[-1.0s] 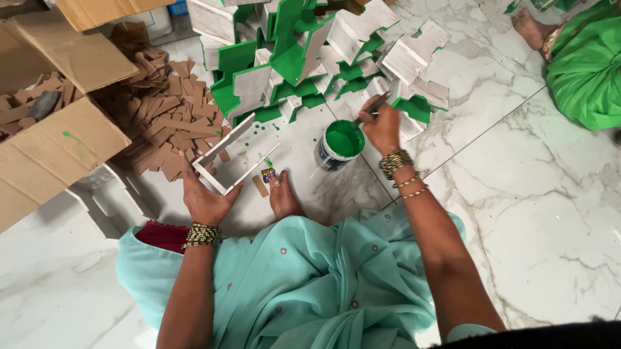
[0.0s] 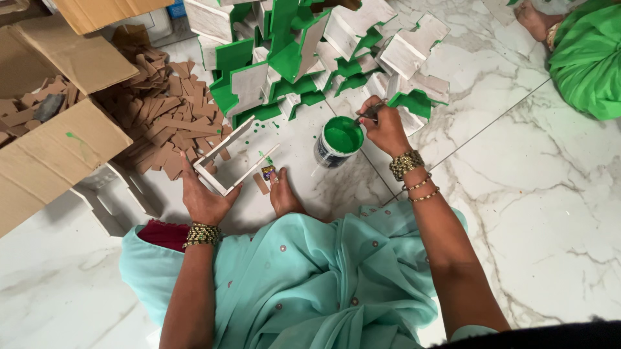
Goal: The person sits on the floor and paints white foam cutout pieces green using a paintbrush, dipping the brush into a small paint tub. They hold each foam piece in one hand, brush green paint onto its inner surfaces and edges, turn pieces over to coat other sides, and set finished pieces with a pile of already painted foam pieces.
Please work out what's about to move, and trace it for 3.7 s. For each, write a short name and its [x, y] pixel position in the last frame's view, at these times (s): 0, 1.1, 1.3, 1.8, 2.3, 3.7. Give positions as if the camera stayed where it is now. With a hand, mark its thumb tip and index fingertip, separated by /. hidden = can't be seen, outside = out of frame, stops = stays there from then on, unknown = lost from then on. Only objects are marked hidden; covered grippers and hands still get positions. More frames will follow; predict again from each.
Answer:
white U-shaped foam piece: [229, 159] [217, 159] [208, 158] [224, 161] [239, 157] [262, 95]
dark-handled paintbrush: [372, 111] [378, 120] [382, 122] [392, 126] [392, 128] [401, 102]
left hand: [251, 174]/[171, 127] [244, 173]/[146, 129] [237, 170]/[132, 132] [253, 177]/[146, 129] [262, 181]/[155, 126] [273, 132]/[198, 78]
right hand: [358, 116]/[358, 107] [362, 115]/[370, 109] [365, 120]/[371, 112] [375, 122]/[379, 117] [374, 124]/[380, 119] [395, 97]/[400, 92]

